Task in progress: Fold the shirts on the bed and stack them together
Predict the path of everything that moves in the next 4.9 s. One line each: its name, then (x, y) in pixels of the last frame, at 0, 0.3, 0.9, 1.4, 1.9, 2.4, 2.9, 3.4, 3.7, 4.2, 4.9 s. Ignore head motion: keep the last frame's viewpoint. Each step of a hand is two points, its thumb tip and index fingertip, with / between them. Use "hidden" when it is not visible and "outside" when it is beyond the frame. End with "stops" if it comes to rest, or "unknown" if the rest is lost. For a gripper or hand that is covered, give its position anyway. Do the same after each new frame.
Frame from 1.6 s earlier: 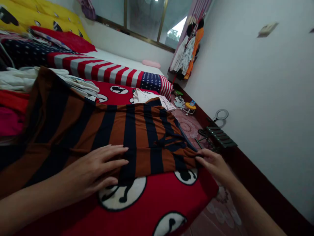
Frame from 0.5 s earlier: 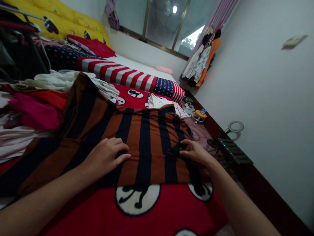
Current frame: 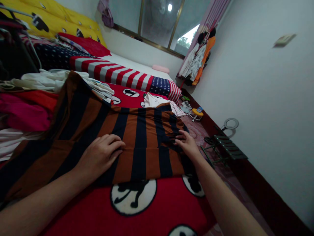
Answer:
brown and navy striped shirt: (123, 134) (118, 137) (121, 136) (120, 139) (131, 138) (128, 140) (126, 141) (134, 147) (136, 148) (136, 150) (130, 154)
left hand: (123, 149)/(125, 147) (132, 168)/(141, 164) (132, 167)/(141, 164) (132, 169)/(143, 164) (133, 173)/(143, 162) (34, 173)/(32, 168) outside (136, 142)/(142, 134) (148, 142)/(149, 131) unknown
right hand: (176, 138)/(178, 131) (195, 144)/(195, 145) (186, 148)/(188, 149) (188, 139)/(187, 134) (161, 152)/(159, 139) (160, 154)/(159, 144) (158, 163)/(157, 162) (158, 161)/(156, 159) (159, 158)/(157, 159) (166, 107)/(167, 102) (183, 128)/(182, 125)

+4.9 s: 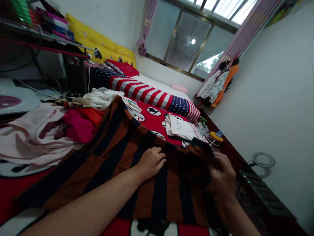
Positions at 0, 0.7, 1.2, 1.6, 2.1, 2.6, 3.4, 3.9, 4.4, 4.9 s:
left hand: (166, 160)/(166, 159) (162, 155)/(166, 154) (133, 123)/(140, 119) (123, 116)/(129, 119) (83, 128)/(90, 130) (141, 173)/(147, 171) (165, 158)/(168, 155) (166, 165)/(166, 154) (166, 166)/(166, 153) (168, 167)/(166, 152)
right hand: (210, 162)/(209, 159) (188, 167)/(186, 165) (192, 168)/(192, 163) (191, 168)/(188, 167) (213, 180)/(211, 178) (209, 177)/(210, 172) (232, 221)/(231, 228) (205, 152)/(209, 149) (214, 155)/(213, 157) (207, 181)/(205, 172)

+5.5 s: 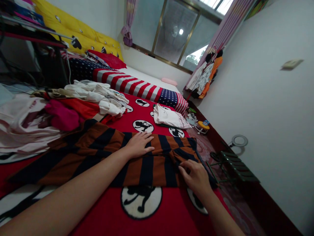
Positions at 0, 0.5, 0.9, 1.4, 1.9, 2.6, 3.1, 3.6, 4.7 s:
brown and navy striped shirt: (138, 164) (137, 163) (138, 163) (138, 164) (140, 158) (142, 156) (143, 158) (142, 159) (136, 158)
left hand: (154, 148)/(154, 138) (154, 148)/(154, 138) (154, 149)/(154, 138) (154, 149)/(154, 139) (115, 120)/(117, 117) (85, 116)/(80, 115) (90, 149)/(95, 148) (88, 156)/(87, 158) (108, 143)/(105, 127)
right hand: (181, 166)/(180, 167) (179, 164)/(175, 162) (178, 165)/(177, 168) (163, 150)/(163, 155) (155, 148)/(153, 150) (155, 148)/(153, 150) (151, 153)/(150, 153) (151, 153)/(151, 155) (124, 128)/(126, 130)

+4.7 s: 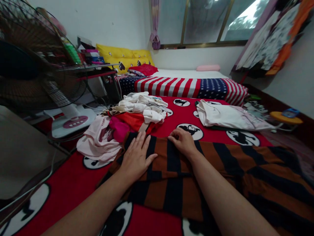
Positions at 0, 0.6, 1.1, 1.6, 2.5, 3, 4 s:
brown and navy striped shirt: (189, 174) (197, 175) (201, 180) (238, 189) (272, 196) (273, 197) (254, 190)
left hand: (156, 153)/(151, 136) (154, 149)/(149, 135) (122, 165)/(114, 168) unknown
right hand: (169, 136)/(171, 138) (169, 135)/(173, 133) (135, 178)/(136, 165) (162, 163)/(158, 147) outside outside (271, 152)/(270, 150)

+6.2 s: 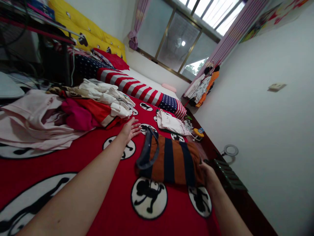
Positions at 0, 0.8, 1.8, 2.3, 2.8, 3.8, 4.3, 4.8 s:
brown and navy striped shirt: hidden (177, 150) (174, 124) stops
white T-shirt with blue print: (101, 92) (101, 92) (101, 92) (101, 92) (101, 92) (108, 96) (113, 99) (130, 149)
left hand: (134, 118)/(138, 121) (146, 130)/(147, 129) (146, 134)/(148, 131) (145, 135)/(149, 133) (131, 115)/(135, 112) (120, 104)/(117, 102) (120, 110)/(119, 112) (151, 202)/(152, 202)

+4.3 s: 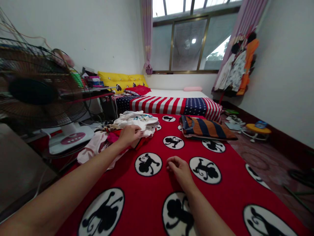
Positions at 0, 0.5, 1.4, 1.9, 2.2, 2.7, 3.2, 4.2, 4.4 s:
white T-shirt with blue print: (137, 123) (157, 165) (167, 153) (167, 152) (160, 152) (153, 152) (148, 157) (158, 160) (159, 161)
left hand: (141, 131)/(141, 132) (180, 227)/(181, 227) unknown
right hand: (168, 162)/(167, 162) (175, 158)/(173, 152) (229, 152)/(224, 146) (205, 153)/(209, 148) (223, 147)/(225, 139) (178, 170)/(167, 152) (188, 162)/(187, 143) (195, 152)/(204, 148) (199, 156)/(205, 147)

